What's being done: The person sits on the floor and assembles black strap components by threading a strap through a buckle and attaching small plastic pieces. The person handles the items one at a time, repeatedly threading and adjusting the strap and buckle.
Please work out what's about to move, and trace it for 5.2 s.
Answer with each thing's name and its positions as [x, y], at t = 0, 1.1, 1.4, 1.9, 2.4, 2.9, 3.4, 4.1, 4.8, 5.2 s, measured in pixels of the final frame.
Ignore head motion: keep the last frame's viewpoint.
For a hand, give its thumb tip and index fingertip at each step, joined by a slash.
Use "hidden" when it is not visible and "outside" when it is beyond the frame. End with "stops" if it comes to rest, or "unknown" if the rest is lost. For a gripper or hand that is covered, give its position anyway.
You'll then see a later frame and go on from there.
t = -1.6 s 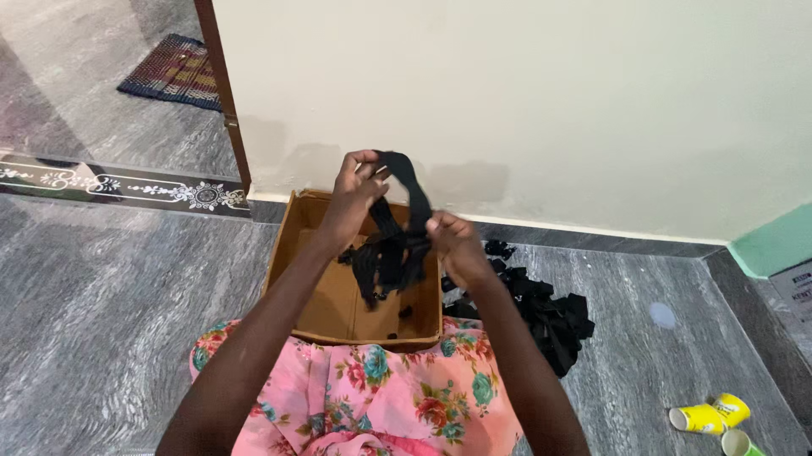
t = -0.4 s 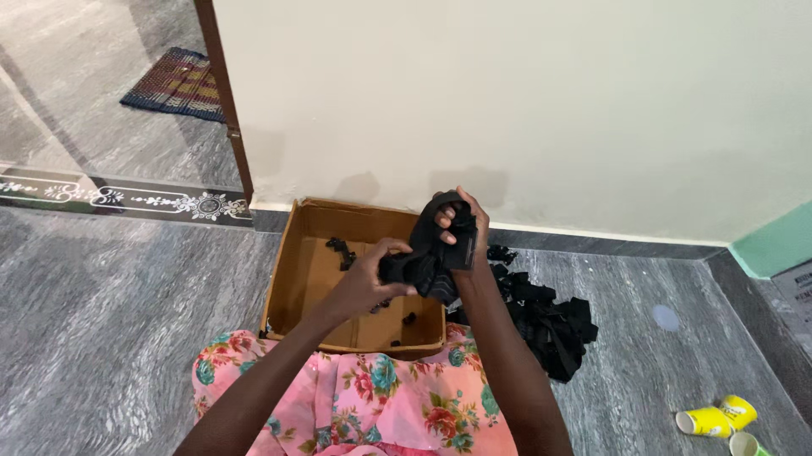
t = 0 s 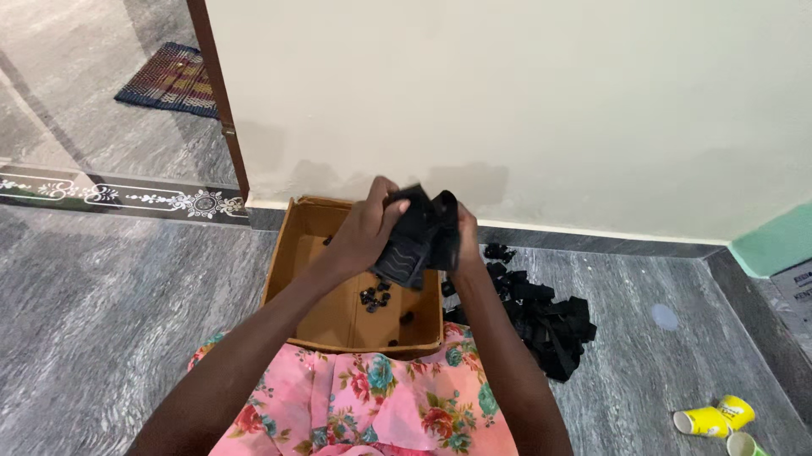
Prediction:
black elastic strap with plastic buckle plate: [419, 237] [396, 258] [386, 257] [401, 271] [395, 244] [378, 221] [401, 227] [413, 222] [396, 198] [422, 203]
left hand: [401, 201]/[391, 203] [347, 215]/[342, 218] [334, 196]/[325, 203] [378, 268]/[381, 234] [384, 224]/[382, 239] [370, 179]/[367, 201] [355, 213]/[357, 207] [402, 269]/[385, 276] [377, 176]/[377, 141] [395, 164]/[399, 122]
right hand: [450, 197]/[438, 205] [427, 252]/[424, 254] [432, 256]/[443, 272] [426, 247]/[427, 260] [442, 219]/[447, 216] [415, 233]/[420, 182] [415, 216]/[426, 218] [430, 187]/[439, 197] [401, 237]/[389, 255] [426, 245]/[382, 267]

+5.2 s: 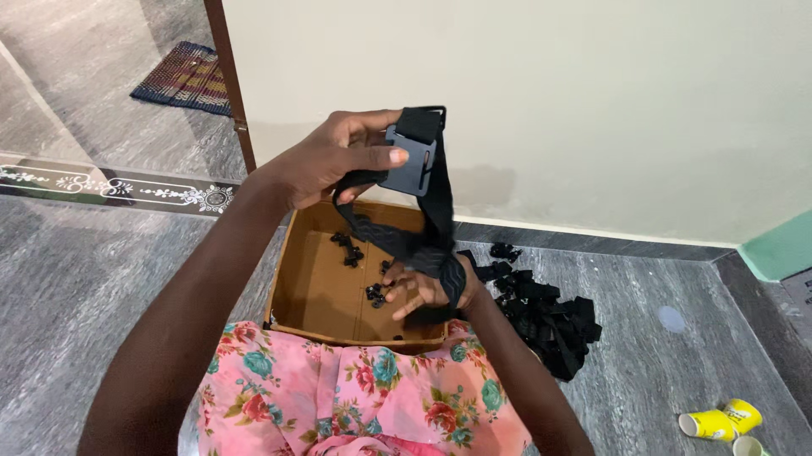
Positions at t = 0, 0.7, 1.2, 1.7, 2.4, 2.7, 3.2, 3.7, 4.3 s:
black elastic strap with plastic buckle plate: [429, 196] [379, 200] [366, 192] [357, 204] [350, 241] [348, 228] [351, 246] [401, 252] [396, 256]
left hand: [404, 155]/[409, 116] [377, 157]/[402, 132] [329, 131]/[340, 118] [341, 134]/[366, 145] [370, 187]/[367, 206] [352, 178]/[335, 204] [361, 170]/[360, 194] [404, 195]/[392, 216] [361, 219]/[364, 239]
right hand: [432, 239]/[389, 260] [406, 278]/[400, 263] [411, 271]/[403, 256] [419, 249]/[415, 244] [405, 213]/[398, 210] [389, 225]/[387, 220] [396, 231]/[397, 224] [426, 204]/[428, 204] [457, 189]/[444, 209]

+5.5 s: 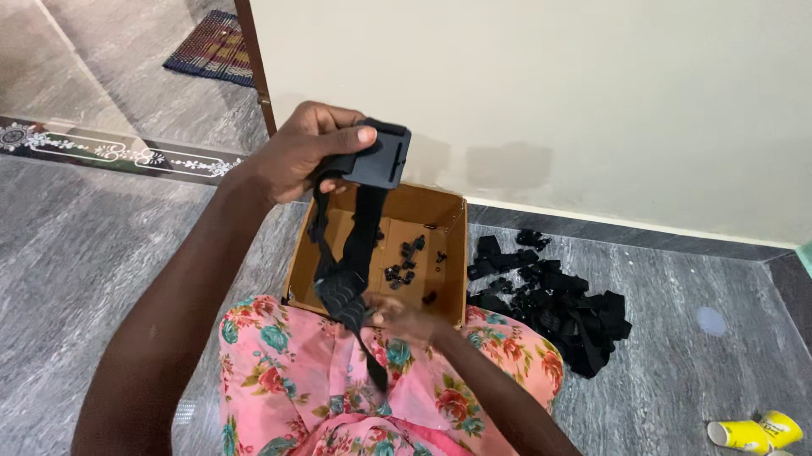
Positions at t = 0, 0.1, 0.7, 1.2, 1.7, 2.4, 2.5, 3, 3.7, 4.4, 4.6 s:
black elastic strap with plastic buckle plate: [367, 215] [362, 210] [314, 198] [356, 235] [367, 257] [388, 271] [389, 272] [388, 275] [386, 276] [395, 283] [402, 282]
left hand: [368, 133]/[380, 151] [361, 120]/[367, 144] [261, 101]/[270, 122] [338, 184]/[344, 199] [362, 230]/[367, 222] [394, 253]/[397, 245] [395, 253]/[398, 245] [395, 257]/[398, 247] [392, 257]/[393, 249] [403, 270]/[401, 261] [410, 270]/[408, 259]
right hand: [374, 323]/[364, 303] [374, 334]/[357, 328] [441, 281]/[430, 278] [443, 281]/[436, 267] [430, 271]/[423, 263] [430, 260]/[428, 254] [431, 260]/[430, 253] [430, 256]/[427, 255] [426, 257]/[426, 255] [408, 287]/[407, 282] [404, 295]/[401, 284]

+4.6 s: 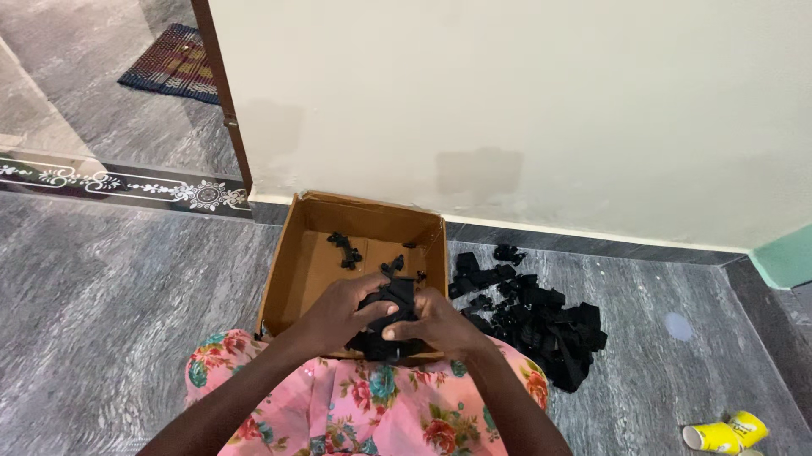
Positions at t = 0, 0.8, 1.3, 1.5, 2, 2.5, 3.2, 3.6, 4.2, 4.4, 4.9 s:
black elastic strap with plastic buckle plate: [387, 317] [376, 306] [371, 298] [363, 300] [360, 309] [357, 311] [368, 314] [368, 314] [366, 328] stops
left hand: [395, 306]/[393, 292] [385, 287]/[381, 277] [376, 280]/[370, 275] [366, 287]/[371, 281] [364, 293]/[369, 285] [359, 292]/[364, 282] [365, 299]/[368, 291] [367, 300]/[369, 288] [362, 317]/[362, 300] [363, 321]/[362, 287] [368, 316]/[364, 285]
right hand: [390, 330]/[386, 318] [402, 312]/[405, 300] [387, 316]/[391, 307] [407, 312]/[408, 300] [393, 313]/[394, 296] [395, 306]/[391, 300] [394, 321]/[396, 307] [394, 324]/[395, 315] [394, 323]/[412, 306] [393, 323]/[410, 306] [386, 324]/[396, 301]

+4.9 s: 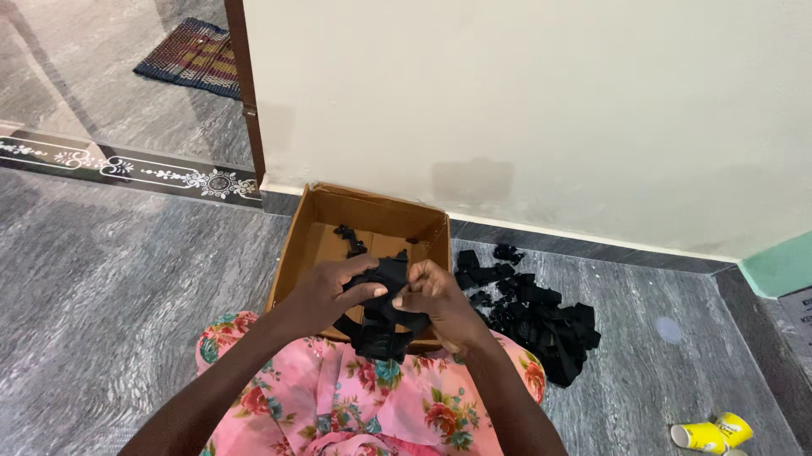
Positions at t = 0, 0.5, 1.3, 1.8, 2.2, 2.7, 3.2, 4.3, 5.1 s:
black elastic strap with plastic buckle plate: [382, 308] [382, 314] [382, 312] [387, 323] [386, 318] [370, 312] [415, 286] [394, 341] [378, 363]
left hand: [384, 290]/[380, 264] [382, 297]/[376, 272] [378, 291]/[381, 270] [386, 307]/[385, 289] [381, 298]/[384, 285] [381, 257]/[380, 281] [413, 298]/[391, 277] [390, 339]/[385, 331] [394, 345]/[375, 339]
right hand: [398, 302]/[408, 281] [405, 303]/[424, 287] [407, 304]/[425, 293] [411, 309]/[431, 296] [419, 301]/[439, 293] [400, 320]/[391, 299] [418, 267]/[423, 260] [409, 316]/[411, 305] [389, 341]/[390, 331]

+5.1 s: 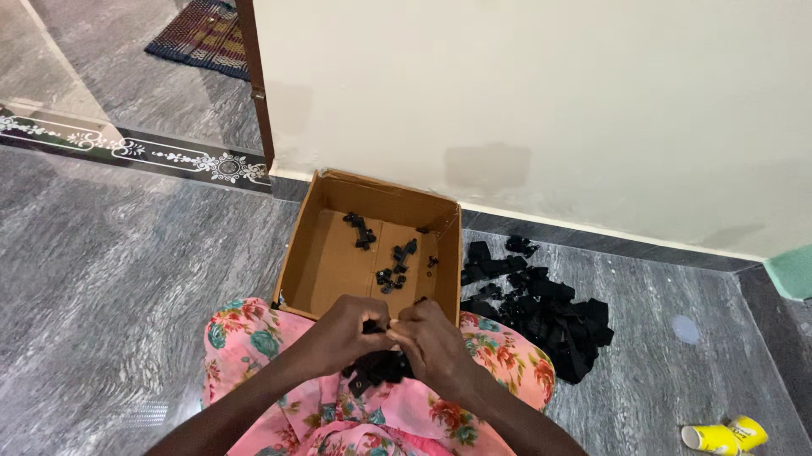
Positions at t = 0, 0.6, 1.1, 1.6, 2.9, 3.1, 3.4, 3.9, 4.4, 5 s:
black elastic strap with plastic buckle plate: [382, 360] [387, 358] [389, 363] [417, 353] [397, 352] [398, 352] [401, 349] [409, 342] [412, 342] [414, 336]
left hand: [398, 342]/[379, 335] [378, 339]/[383, 330] [390, 348]/[391, 341] [387, 342]/[395, 343] [388, 319]/[390, 319] [389, 315]/[390, 318] [375, 288]/[372, 288] [389, 295]/[403, 294] [404, 315]/[410, 314] [392, 301]/[399, 299]
right hand: [394, 337]/[395, 327] [404, 342]/[405, 326] [406, 339]/[407, 328] [443, 308]/[446, 296] [413, 317]/[419, 304] [414, 313]/[420, 302] [417, 312]/[422, 306] [416, 305]/[415, 300] [423, 309]/[416, 304] [427, 295]/[425, 278]

